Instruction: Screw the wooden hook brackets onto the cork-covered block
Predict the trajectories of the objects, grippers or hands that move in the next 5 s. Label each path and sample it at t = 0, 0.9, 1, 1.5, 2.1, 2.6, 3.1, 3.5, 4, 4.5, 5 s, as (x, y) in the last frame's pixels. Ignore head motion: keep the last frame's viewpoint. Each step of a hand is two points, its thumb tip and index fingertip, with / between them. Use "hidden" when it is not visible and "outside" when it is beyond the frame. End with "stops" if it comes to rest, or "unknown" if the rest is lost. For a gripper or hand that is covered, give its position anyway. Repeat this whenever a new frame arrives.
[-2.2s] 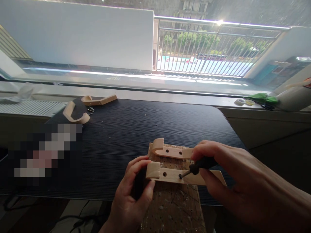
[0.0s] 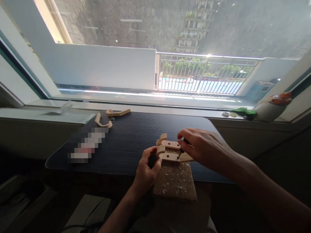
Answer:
black-handled screwdriver: (182, 149) (187, 157) (186, 155) (186, 155) (186, 154) (184, 154) (185, 155) (187, 156) (185, 153) (183, 155) (186, 153)
right hand: (181, 141)/(183, 143) (186, 145)/(187, 144) (185, 145)/(187, 143) (188, 147)/(187, 143) (184, 142)/(189, 141) (181, 142)/(185, 140) (184, 145)/(184, 144) (185, 145)/(191, 145) (182, 145)/(184, 141) (179, 146)/(183, 143) (184, 141)/(190, 142)

